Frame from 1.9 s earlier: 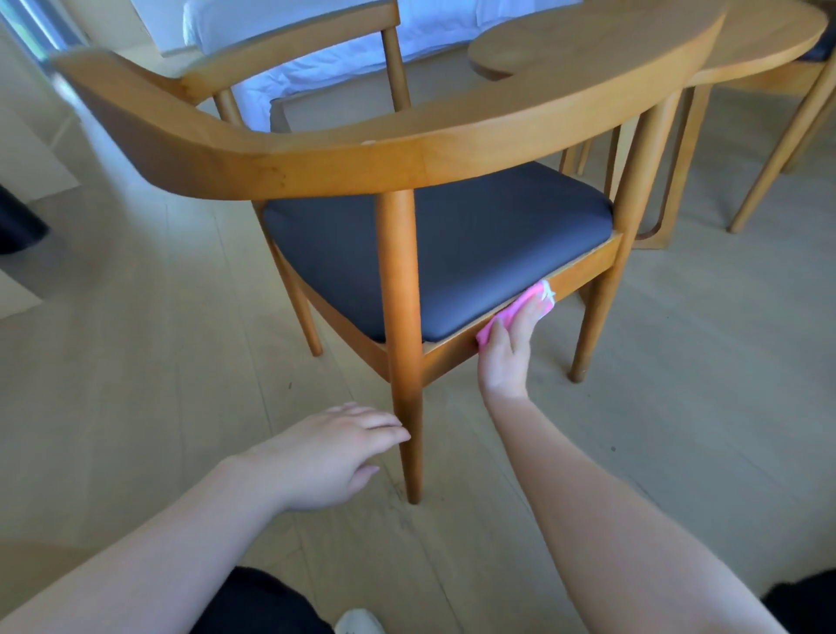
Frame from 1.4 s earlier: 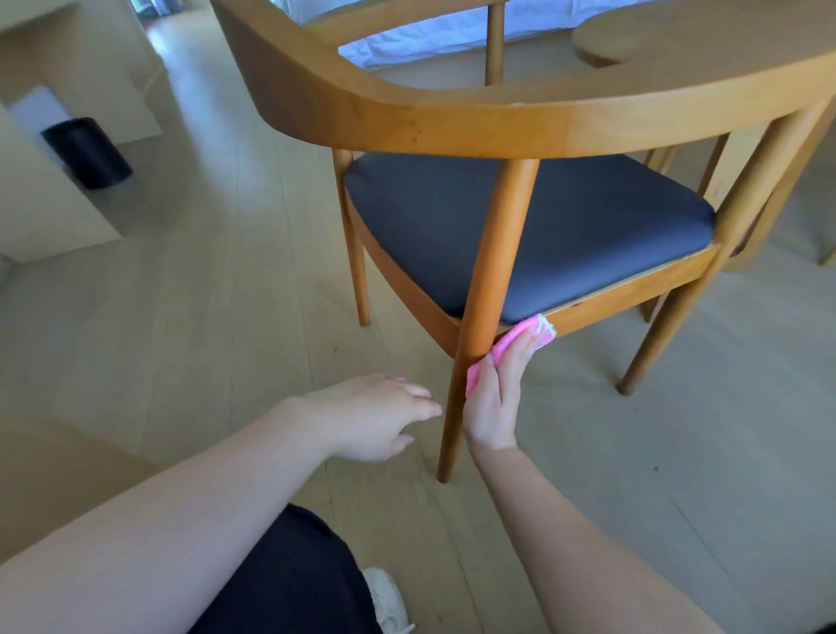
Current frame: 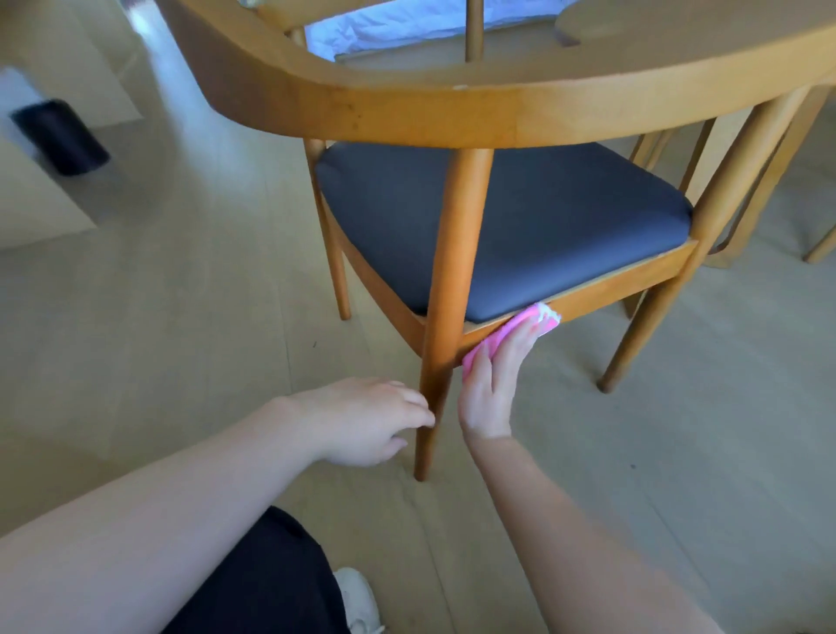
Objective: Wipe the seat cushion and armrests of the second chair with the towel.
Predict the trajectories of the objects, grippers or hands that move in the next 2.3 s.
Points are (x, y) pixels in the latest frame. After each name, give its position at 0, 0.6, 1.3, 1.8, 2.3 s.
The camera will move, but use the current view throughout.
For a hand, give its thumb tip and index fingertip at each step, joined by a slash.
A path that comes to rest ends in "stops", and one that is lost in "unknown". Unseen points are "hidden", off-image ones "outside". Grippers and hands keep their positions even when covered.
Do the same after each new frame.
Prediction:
pink towel: (511, 332) (449, 270) (427, 323) (408, 320) (392, 317)
left hand: (414, 435)/(445, 413) (382, 406)/(410, 380) (343, 385)/(367, 368) (275, 372)/(308, 373) (300, 366)/(337, 344)
right hand: (491, 344)/(537, 315) (450, 321)/(409, 271) (435, 386)/(394, 353) (432, 367)/(388, 354) (415, 328)/(378, 338)

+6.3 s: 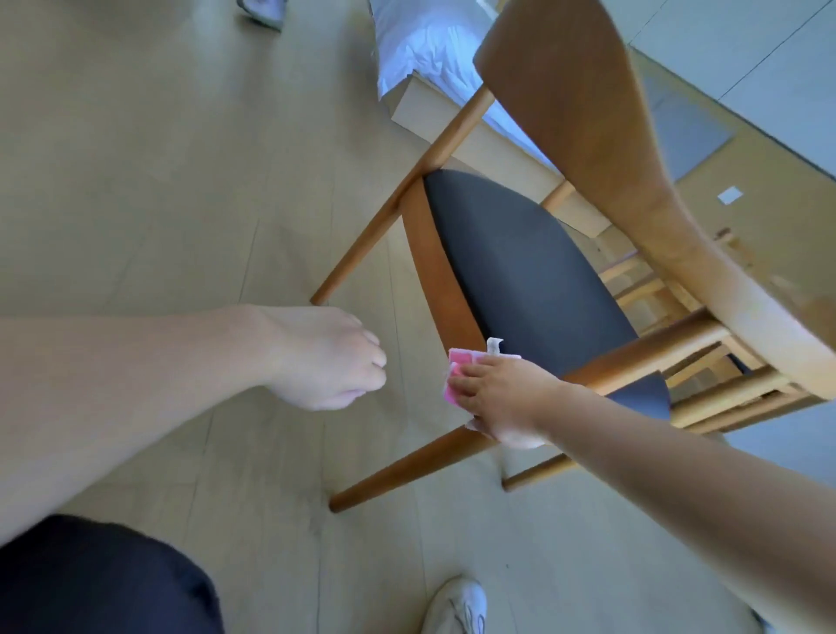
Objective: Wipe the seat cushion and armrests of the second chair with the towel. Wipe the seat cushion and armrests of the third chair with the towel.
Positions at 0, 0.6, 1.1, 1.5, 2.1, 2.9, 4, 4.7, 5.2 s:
pink towel: (477, 374) (473, 366) (459, 326) (478, 240) outside hidden outside outside outside
right hand: (465, 419)/(447, 387) (488, 388)/(453, 373) (454, 339)/(416, 344) (477, 248)/(474, 215) outside unknown

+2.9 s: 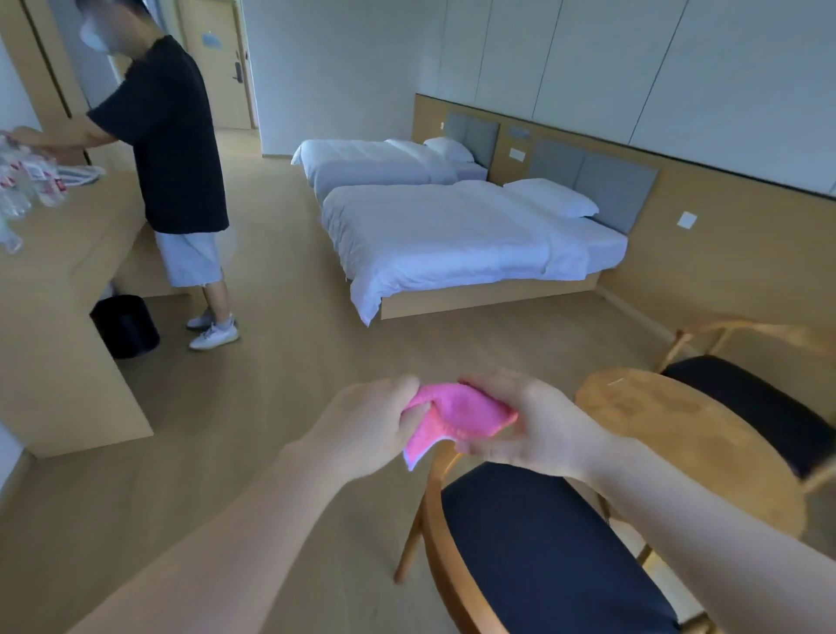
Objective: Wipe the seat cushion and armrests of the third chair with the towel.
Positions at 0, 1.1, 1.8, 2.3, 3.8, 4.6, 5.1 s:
pink towel: (453, 416) (540, 316) (417, 378) (396, 291) (490, 313) (462, 428) (531, 390)
left hand: (418, 399)/(397, 415) (546, 314)/(560, 308) (431, 365)/(444, 369) (384, 291)/(407, 294) (498, 310)/(500, 310) (469, 424)/(469, 422) (495, 421)/(495, 425)
right hand: (454, 447)/(450, 390) (545, 308)/(557, 303) (430, 373)/(449, 360) (407, 288)/(407, 286) (483, 320)/(487, 312) (456, 435)/(469, 427) (516, 403)/(527, 394)

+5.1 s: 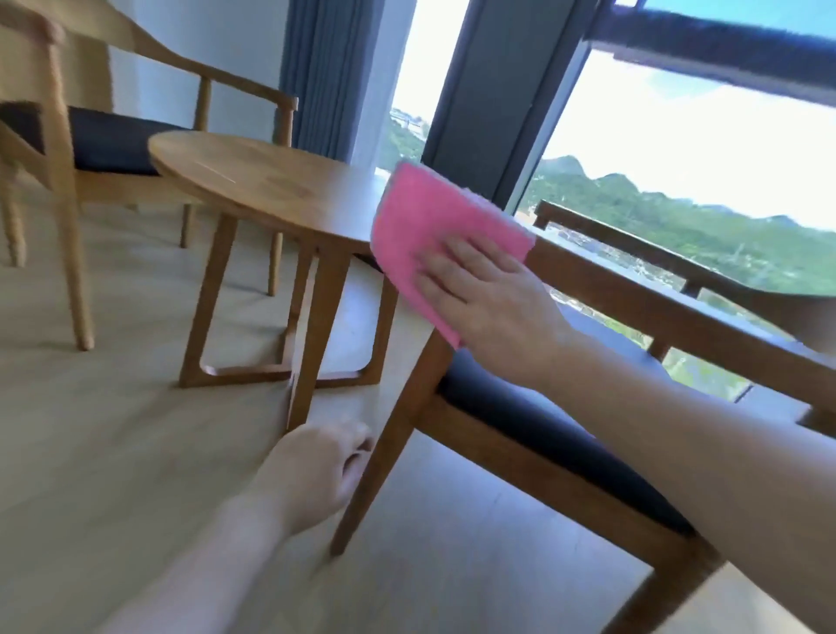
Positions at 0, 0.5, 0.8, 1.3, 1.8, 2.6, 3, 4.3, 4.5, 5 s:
pink towel: (441, 242) (451, 280) (425, 336) (402, 406) (550, 487) (584, 508) (444, 411) (669, 562) (681, 558) (734, 475)
left hand: (366, 450)/(378, 449) (358, 437)/(381, 420) (336, 524)/(374, 501) (340, 555)/(390, 529) (418, 601)/(466, 590) (424, 622)/(470, 611) (353, 600)/(402, 581) outside/(547, 631) (511, 617)/(562, 609) (571, 584)/(622, 573)
right hand: (452, 309)/(424, 271) (436, 316)/(452, 302) (428, 386)/(412, 353) (423, 453)/(384, 427) (562, 551)/(532, 503) (594, 574)/(569, 519) (454, 462)/(428, 423) (687, 616)/(642, 575) (698, 612)/(651, 568) (742, 530)/(715, 469)

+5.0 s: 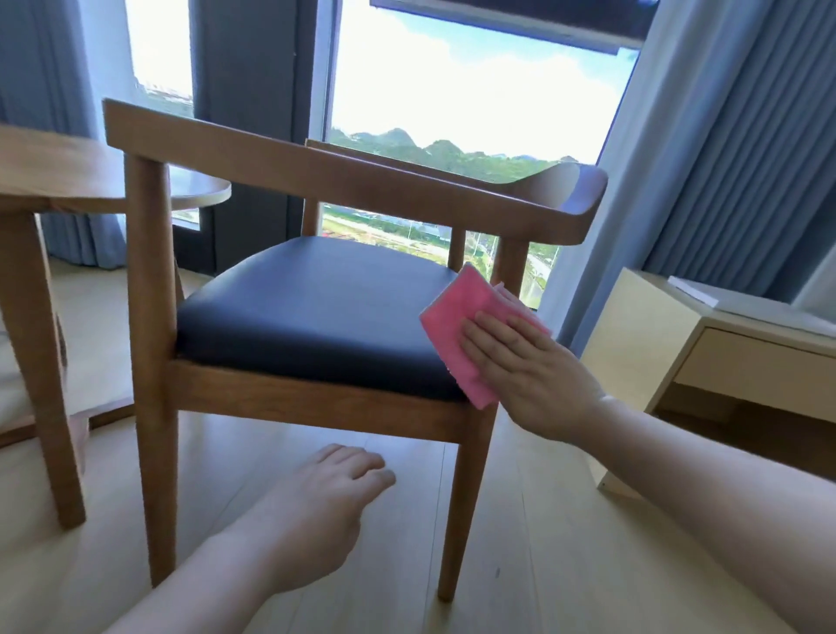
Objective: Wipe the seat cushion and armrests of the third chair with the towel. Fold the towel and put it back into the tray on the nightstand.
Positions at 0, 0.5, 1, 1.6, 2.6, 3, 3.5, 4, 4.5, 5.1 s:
pink towel: (478, 331) (486, 307) (479, 381) (498, 313) (497, 304) (540, 258) outside hidden outside outside
left hand: (362, 491)/(407, 458) (366, 488)/(408, 453) (357, 509)/(395, 471) (384, 472)/(420, 446) (391, 427)/(424, 407) (448, 314)/(470, 294) outside unknown
right hand: (493, 375)/(465, 331) (489, 357)/(471, 312) (460, 427)/(486, 376) (476, 341)/(525, 299) (475, 327)/(515, 293) (523, 266)/(527, 267) outside unknown

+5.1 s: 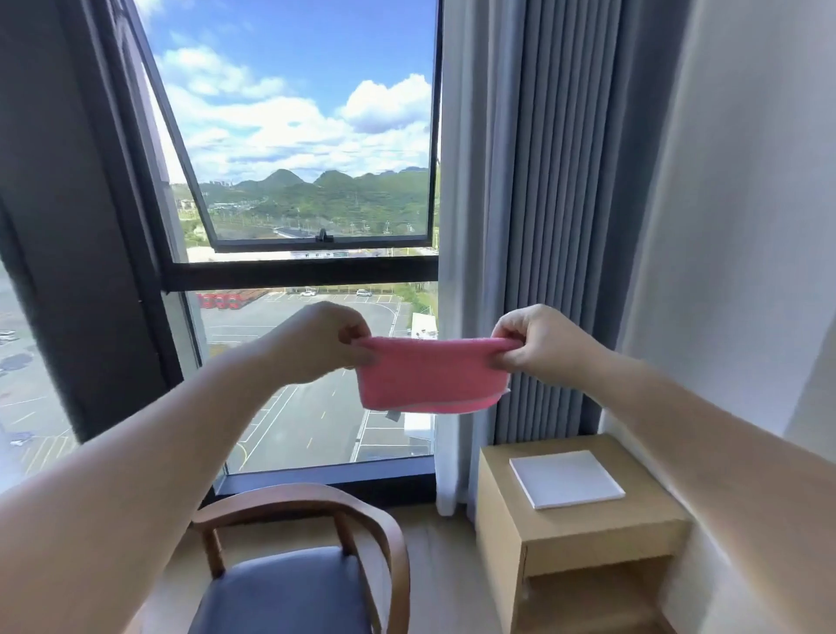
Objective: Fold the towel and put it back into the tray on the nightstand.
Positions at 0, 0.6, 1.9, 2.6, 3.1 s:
pink towel: (434, 373) (580, 332) (564, 331) (562, 455) (556, 483)
left hand: (372, 356)/(365, 353) (532, 322)/(535, 315) (537, 319)/(538, 314) (535, 448)/(533, 443) (528, 475)/(528, 471)
right hand: (489, 359)/(495, 360) (610, 324)/(610, 330) (584, 323)/(586, 320) (576, 445)/(577, 439) (570, 473)/(573, 470)

